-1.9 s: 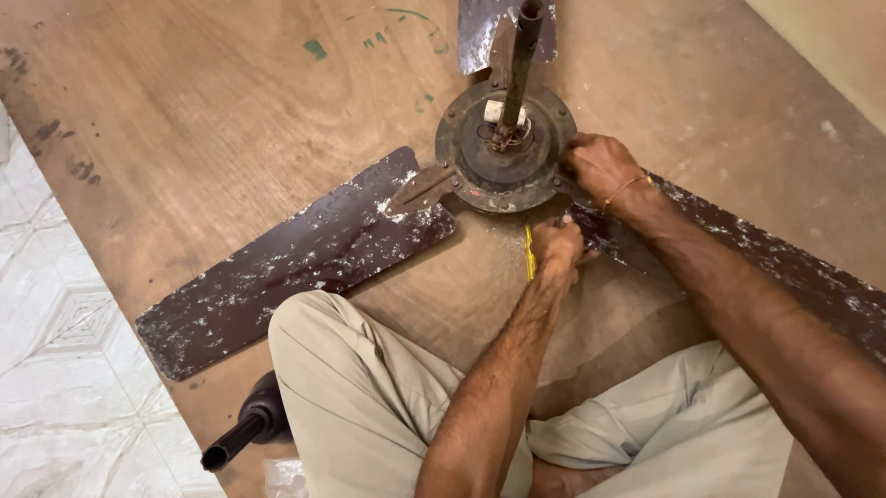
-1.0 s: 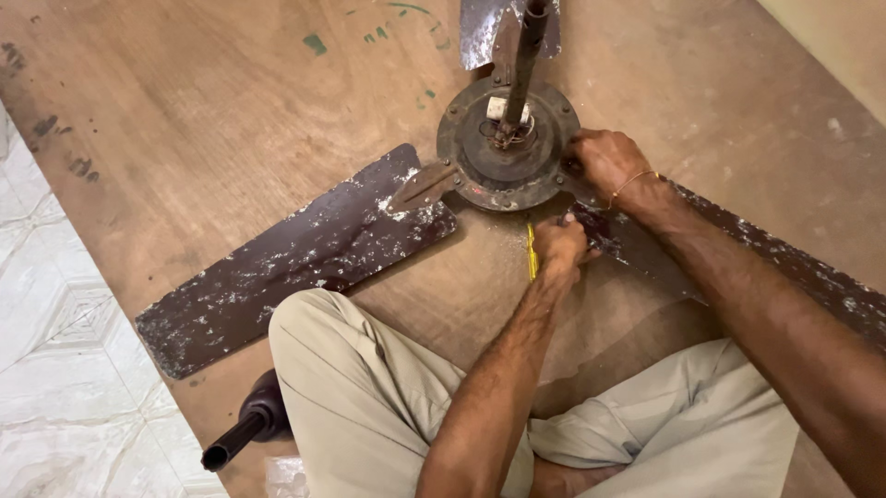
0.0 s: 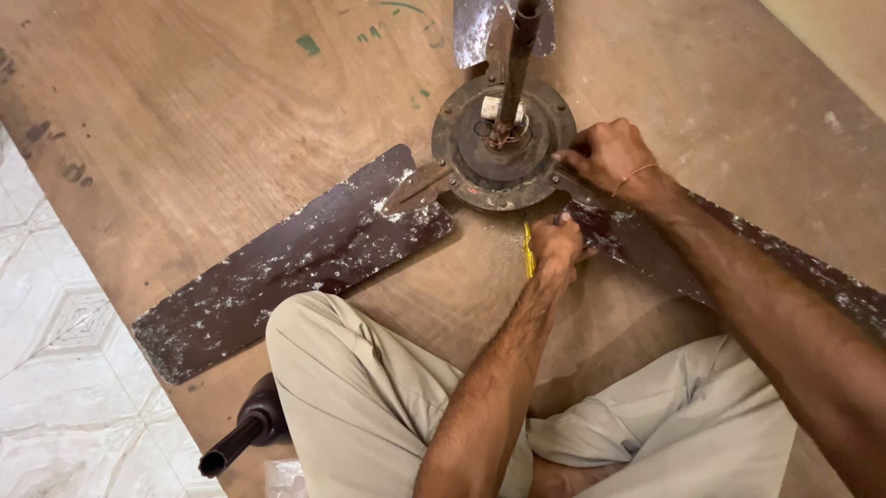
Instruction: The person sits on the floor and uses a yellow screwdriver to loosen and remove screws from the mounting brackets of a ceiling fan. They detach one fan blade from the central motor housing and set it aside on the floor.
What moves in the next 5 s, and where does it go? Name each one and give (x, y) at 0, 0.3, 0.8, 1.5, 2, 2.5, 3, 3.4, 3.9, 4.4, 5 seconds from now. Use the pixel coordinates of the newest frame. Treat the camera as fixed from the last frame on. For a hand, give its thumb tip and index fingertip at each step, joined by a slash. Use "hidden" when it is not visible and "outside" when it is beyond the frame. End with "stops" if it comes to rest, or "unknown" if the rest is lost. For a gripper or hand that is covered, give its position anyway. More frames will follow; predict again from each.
brown fan blade with gold motif: (759, 260) (758, 260) (758, 260) (754, 263) (750, 263) (717, 270) (704, 271) (740, 274) (737, 274) (754, 276) (739, 273)
small metal screw: hidden hidden hidden (564, 160) (564, 159) (564, 159) (574, 154) (597, 260) hidden hidden hidden
right hand: (567, 154)/(576, 148) (582, 160)/(577, 158) (574, 158)/(574, 152) (581, 166)/(562, 154) (584, 163)/(566, 156) (586, 173)/(565, 161) (587, 151)/(574, 142) (611, 259)/(605, 252) (560, 288)/(562, 279) (607, 198)/(603, 185) (563, 181)/(560, 174)

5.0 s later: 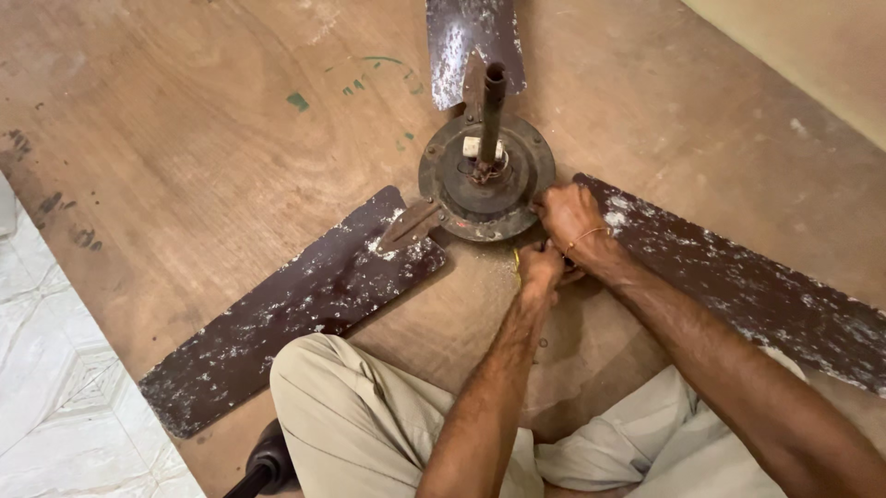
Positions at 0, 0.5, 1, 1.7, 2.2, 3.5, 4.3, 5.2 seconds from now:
brown fan blade with gold motif: (720, 282) (718, 279) (716, 279) (707, 279) (707, 281) (682, 269) (692, 277) (690, 269)

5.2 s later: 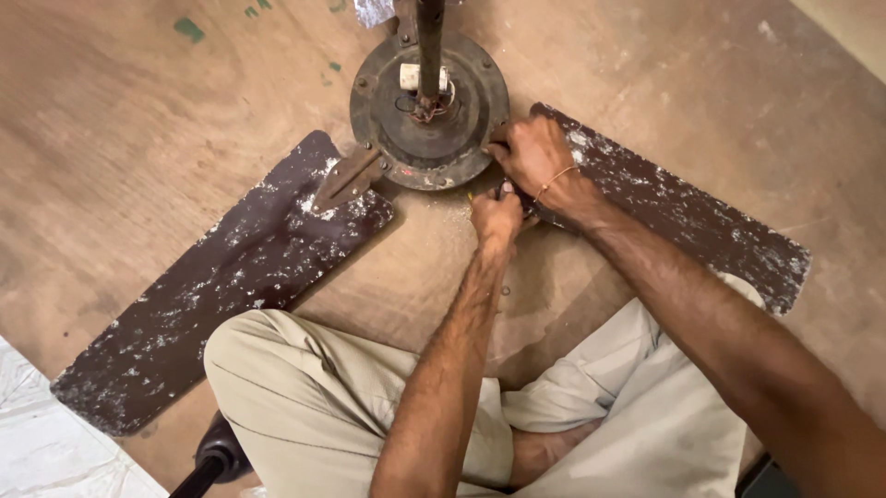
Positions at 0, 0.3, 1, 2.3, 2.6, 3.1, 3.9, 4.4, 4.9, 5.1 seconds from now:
small metal screw: hidden hidden hidden hidden hidden hidden (507, 232) (512, 254) stops
left hand: (512, 183)/(520, 190) (513, 183)/(517, 189) (507, 180)/(502, 190) (450, 112)/(456, 74) (446, 108)/(452, 74) (450, 114)/(450, 73) (443, 116)/(439, 72) (444, 111)/(440, 72) (435, 106)/(436, 71) (441, 111)/(436, 68)
right hand: (490, 149)/(493, 139) (508, 155)/(496, 147) (496, 147)/(496, 135) (515, 158)/(504, 145) (527, 157)/(504, 147) (529, 155)/(499, 142) (506, 242)/(504, 224) (520, 257)/(504, 246) (549, 235)/(580, 141) (571, 242)/(594, 138)

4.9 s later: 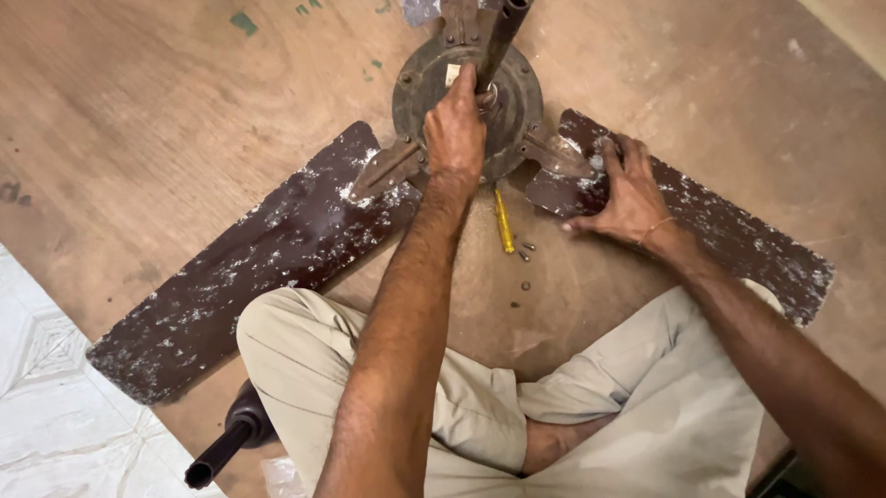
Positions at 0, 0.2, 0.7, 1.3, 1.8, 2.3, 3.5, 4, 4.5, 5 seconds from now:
ceiling fan motor with downrod: (468, 107) (468, 103) (471, 101) (472, 98) (480, 97) (481, 107) (492, 90) stops
brown fan blade with gold motif: (684, 217) (682, 210) (676, 206) (684, 157) (730, 123) (782, 100) (816, 93) (765, 124) (754, 132) (758, 122)
left hand: (463, 100)/(466, 65) (468, 105)/(467, 62) (472, 111)/(471, 66) (469, 95)/(473, 66) (468, 102)/(468, 66) (457, 96)/(452, 61) (647, 28)/(651, 27) (620, 63)/(621, 55) (613, 84)/(605, 75) (602, 94)/(606, 92)
right hand: (567, 232)/(604, 141) (588, 241)/(617, 139) (640, 146)/(645, 152) (649, 86)/(653, 101) (669, 56)/(665, 59) (694, 40)/(695, 28) (739, 131)/(733, 94) (709, 158)/(702, 127) (683, 160)/(684, 144) (674, 154)/(672, 155)

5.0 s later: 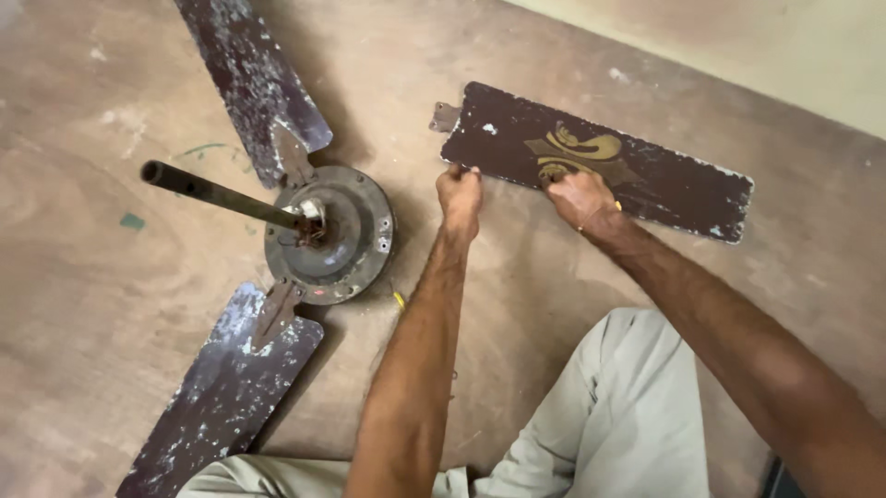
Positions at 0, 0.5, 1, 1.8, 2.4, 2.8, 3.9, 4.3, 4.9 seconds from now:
ceiling fan motor with downrod: (330, 235) (330, 235) (330, 235) (329, 242) (323, 242) (320, 251) (346, 277) (311, 289) (321, 283)
left hand: (476, 172)/(480, 168) (372, 210)/(377, 204) (344, 299)/(346, 304) (261, 311)/(269, 309) (248, 320)/(257, 319) (241, 317)/(253, 316) (226, 273)/(231, 276) (299, 268)/(271, 223) (347, 256)/(325, 237)
right hand: (560, 198)/(561, 197) (521, 201)/(528, 190) (274, 190)/(267, 107) (252, 163)/(249, 131) (271, 172)/(246, 131) (261, 208)/(251, 170) (303, 228)/(304, 212) (274, 233)/(282, 205) (406, 249)/(401, 216)

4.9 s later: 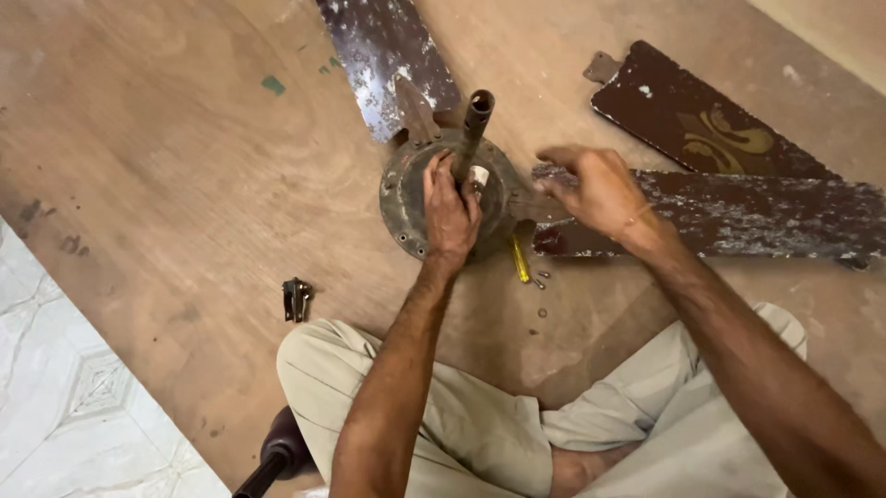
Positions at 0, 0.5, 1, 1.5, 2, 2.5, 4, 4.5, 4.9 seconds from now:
ceiling fan motor with downrod: (448, 196) (444, 193) (444, 195) (440, 196) (436, 198) (433, 199) (426, 204) stops
yellow screwdriver: (519, 259) (519, 259) (515, 251) (513, 270) (539, 259) (574, 213) (498, 185) (498, 188) (492, 191)
right hand: (537, 187)/(540, 153) (545, 242)/(553, 215) (532, 286)/(520, 260) (515, 292)/(516, 269) (561, 270)/(555, 253) (608, 196)/(589, 204) (518, 188)/(505, 172) (514, 191)/(519, 149) (508, 185)/(505, 163)

